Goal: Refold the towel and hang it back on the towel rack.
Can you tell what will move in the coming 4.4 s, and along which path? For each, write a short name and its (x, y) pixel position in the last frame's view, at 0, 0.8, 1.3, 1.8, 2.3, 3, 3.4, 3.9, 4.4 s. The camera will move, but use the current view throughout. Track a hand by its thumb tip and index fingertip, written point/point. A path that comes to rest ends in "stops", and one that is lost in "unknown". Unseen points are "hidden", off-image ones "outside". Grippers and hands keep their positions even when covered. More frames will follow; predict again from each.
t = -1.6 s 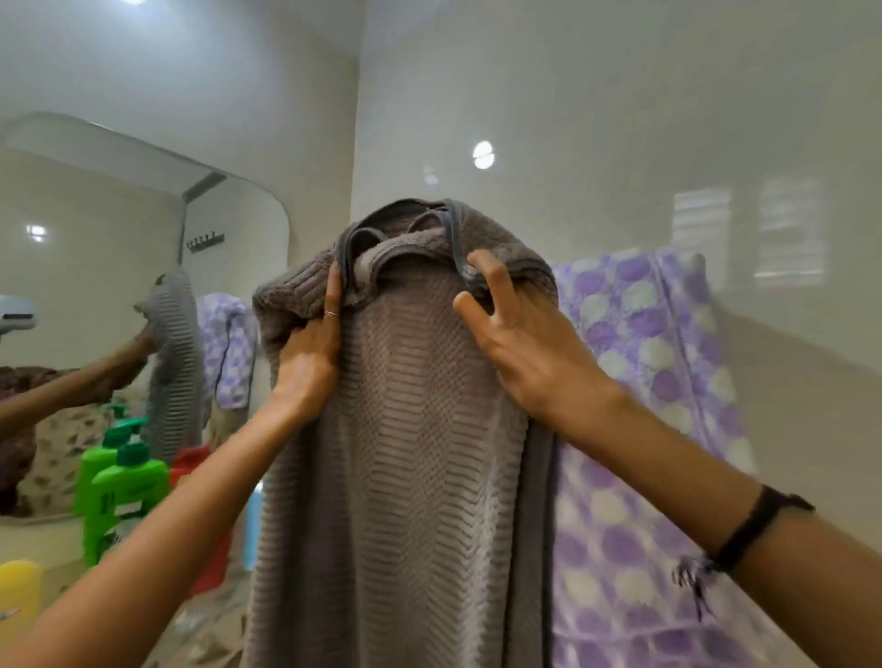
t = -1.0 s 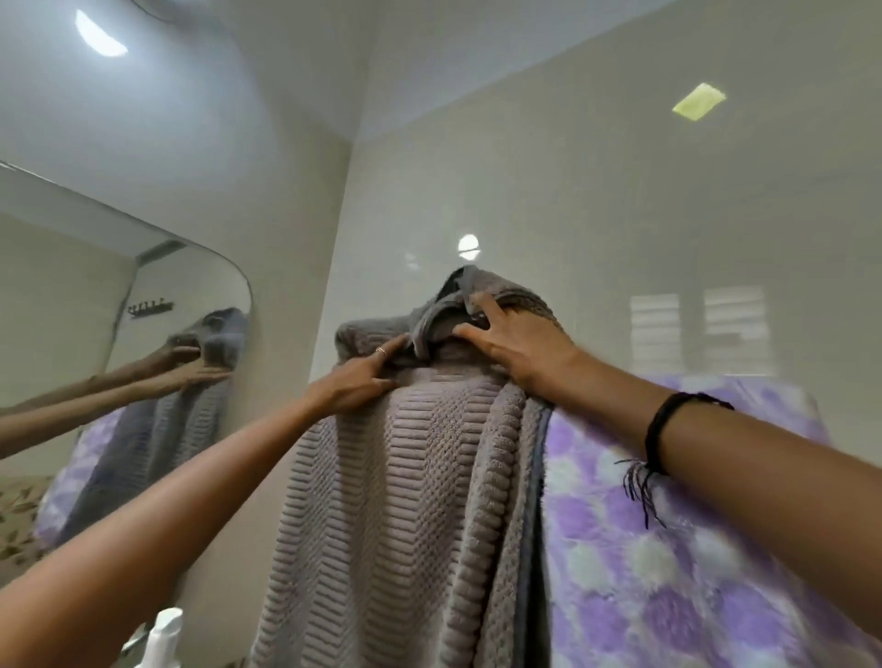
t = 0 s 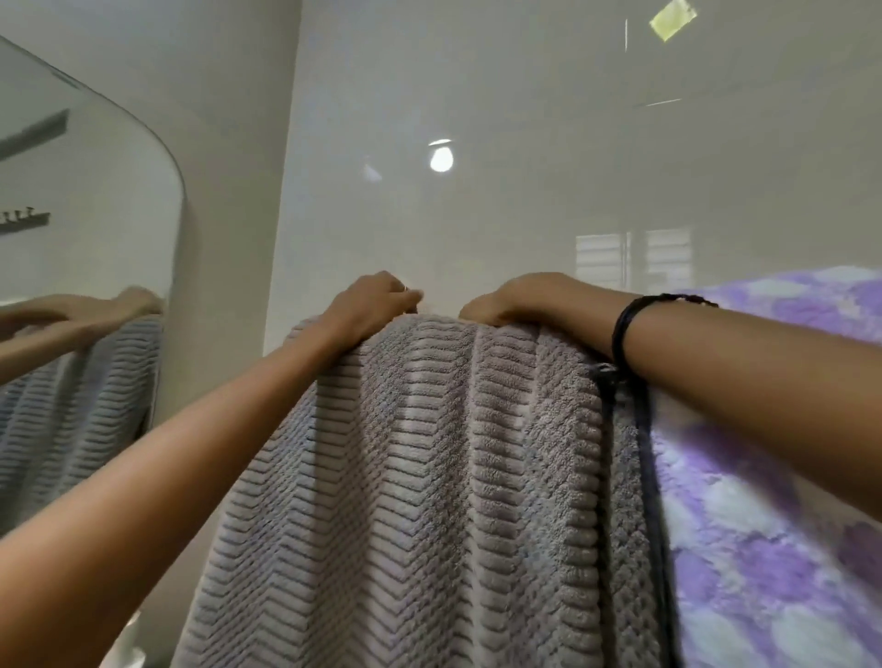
gray ribbed towel: (441, 496) (445, 493) (443, 552) (428, 578) (416, 563) (446, 486) (443, 478) (451, 491) (451, 502)
left hand: (423, 293)/(412, 322) (411, 310)/(411, 330) (349, 380)/(323, 335) (317, 381)/(326, 394) (312, 334)/(332, 343) (378, 300)/(380, 331) (367, 300)/(334, 312) (337, 290)/(324, 293) (440, 299)/(423, 336)
right hand: (460, 320)/(476, 338) (450, 314)/(464, 333) (541, 498)/(572, 431) (534, 486)/(660, 437) (524, 426)/(567, 397) (545, 291)/(556, 307) (542, 308)/(560, 315) (549, 276)/(575, 239) (443, 296)/(461, 316)

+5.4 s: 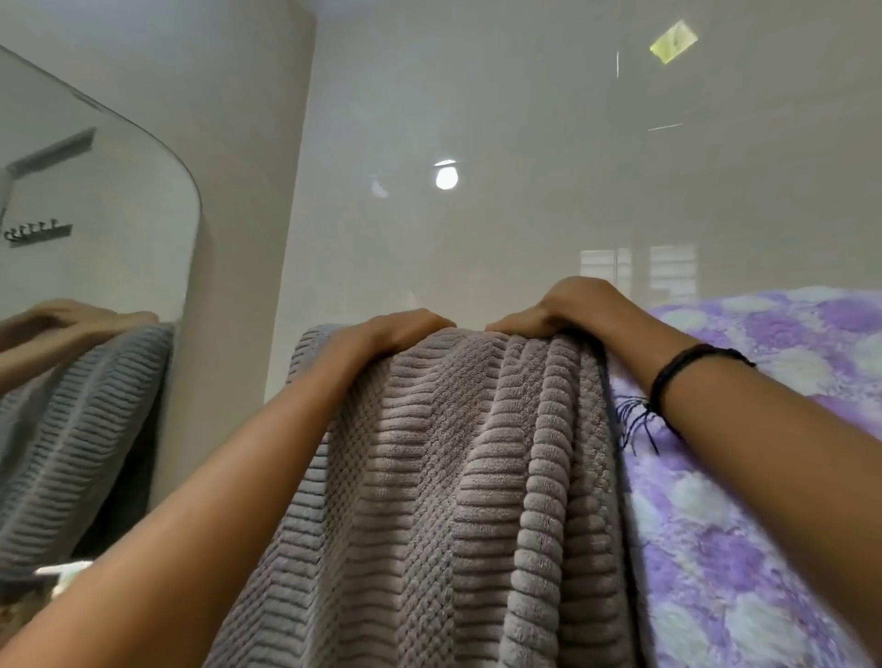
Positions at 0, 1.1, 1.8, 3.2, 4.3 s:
gray ribbed towel: (448, 503) (423, 526) (474, 530) stops
purple and white polka-dot towel: (730, 510) (730, 510) (730, 510) (881, 655) outside
left hand: (445, 329)/(451, 347) (395, 313)/(370, 357) (684, 389)/(727, 328) (569, 355)/(546, 326) (571, 322)/(544, 340)
right hand: (486, 324)/(545, 332) (426, 321)/(478, 363) (728, 366)/(706, 368) (797, 371)/(873, 327) outside

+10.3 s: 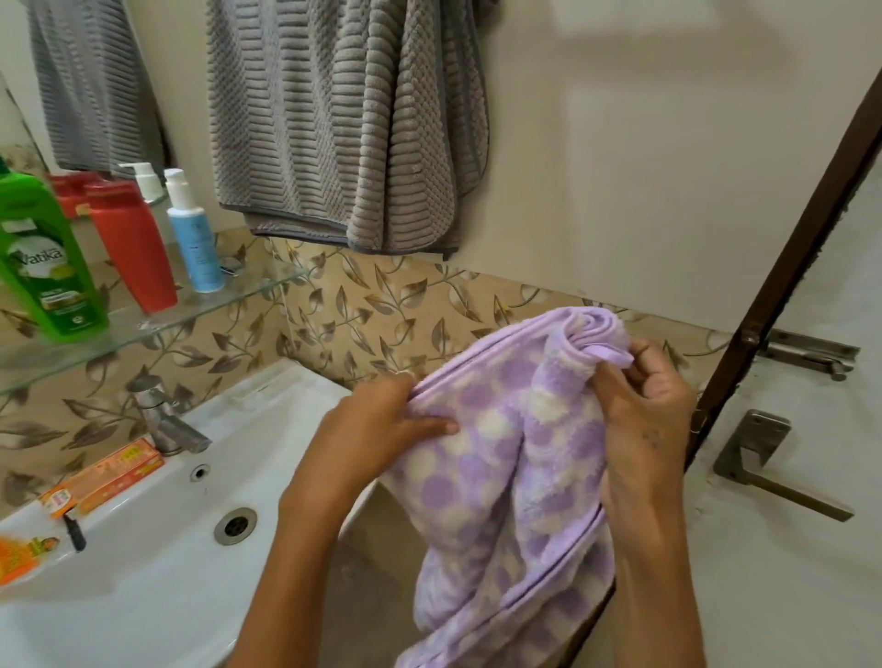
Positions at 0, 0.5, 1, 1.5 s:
purple and white polka-dot towel: (510, 482) (522, 475) (517, 479) (465, 459)
left hand: (463, 414)/(431, 405) (398, 352)/(394, 307) (372, 342)/(384, 320) (348, 314)/(370, 296)
right hand: (577, 342)/(578, 339) (610, 346)/(619, 339) (601, 349)/(609, 322) (597, 340)/(592, 325)

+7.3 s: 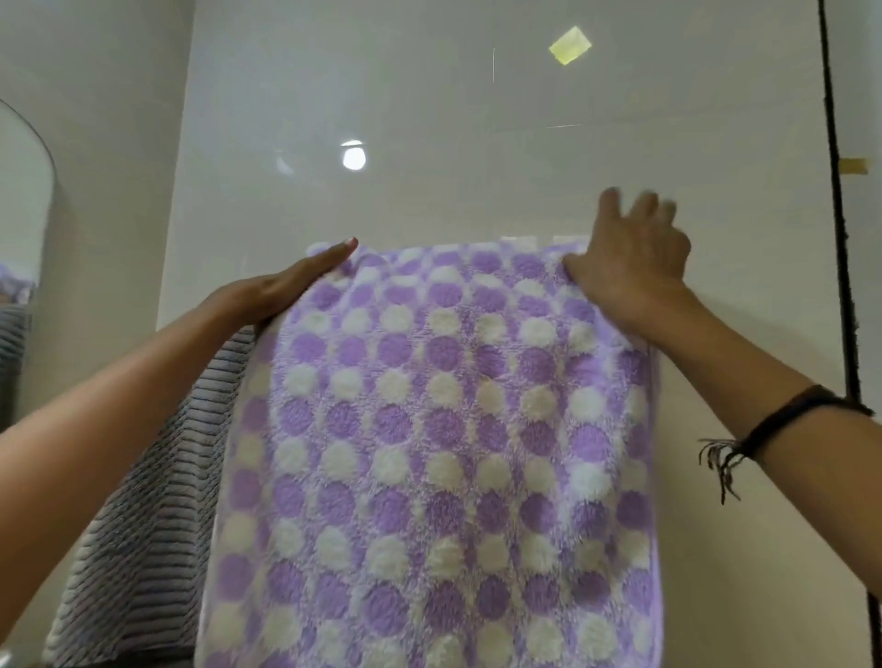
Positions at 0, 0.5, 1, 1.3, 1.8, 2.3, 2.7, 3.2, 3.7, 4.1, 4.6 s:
purple and white polka-dot towel: (441, 461) (423, 454) (443, 483) (447, 508) (413, 503) (411, 511) (403, 488) (460, 478) stops
right hand: (576, 248)/(618, 188) (432, 291)/(455, 315) (463, 282)/(471, 285) (475, 336)/(496, 302) (562, 353)/(624, 309) (564, 388)/(613, 357) (566, 292)/(572, 275) (542, 323)/(540, 295) (399, 330)/(430, 287) (329, 564)/(335, 454) outside/(329, 656)

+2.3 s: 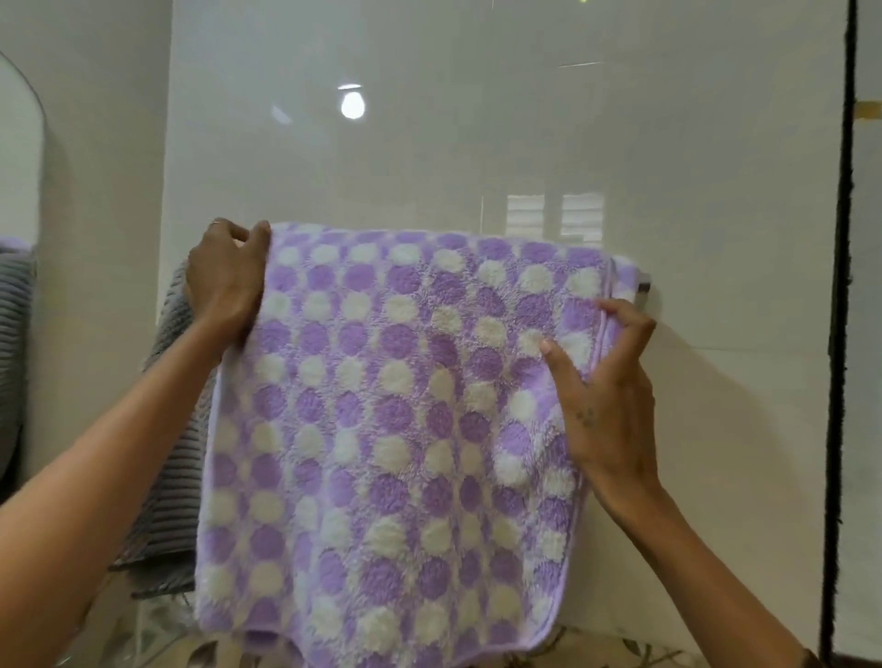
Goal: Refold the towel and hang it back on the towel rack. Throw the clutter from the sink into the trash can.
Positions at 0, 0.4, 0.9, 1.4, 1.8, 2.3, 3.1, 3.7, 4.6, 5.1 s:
purple and white polka-dot towel: (400, 448) (394, 428) (447, 420) (447, 420) (447, 420) (447, 420) (447, 420) hidden hidden hidden
left hand: (260, 220)/(251, 247) (308, 219)/(295, 214) (295, 203)/(292, 203) (377, 256)/(368, 234) (327, 477)/(282, 400) (275, 594)/(248, 555) outside outside unknown
right hand: (544, 334)/(594, 304) (554, 241)/(562, 225) (526, 271)/(527, 243) (389, 279)/(422, 237) (322, 490)/(327, 394) (343, 591)/(323, 565) outside outside unknown

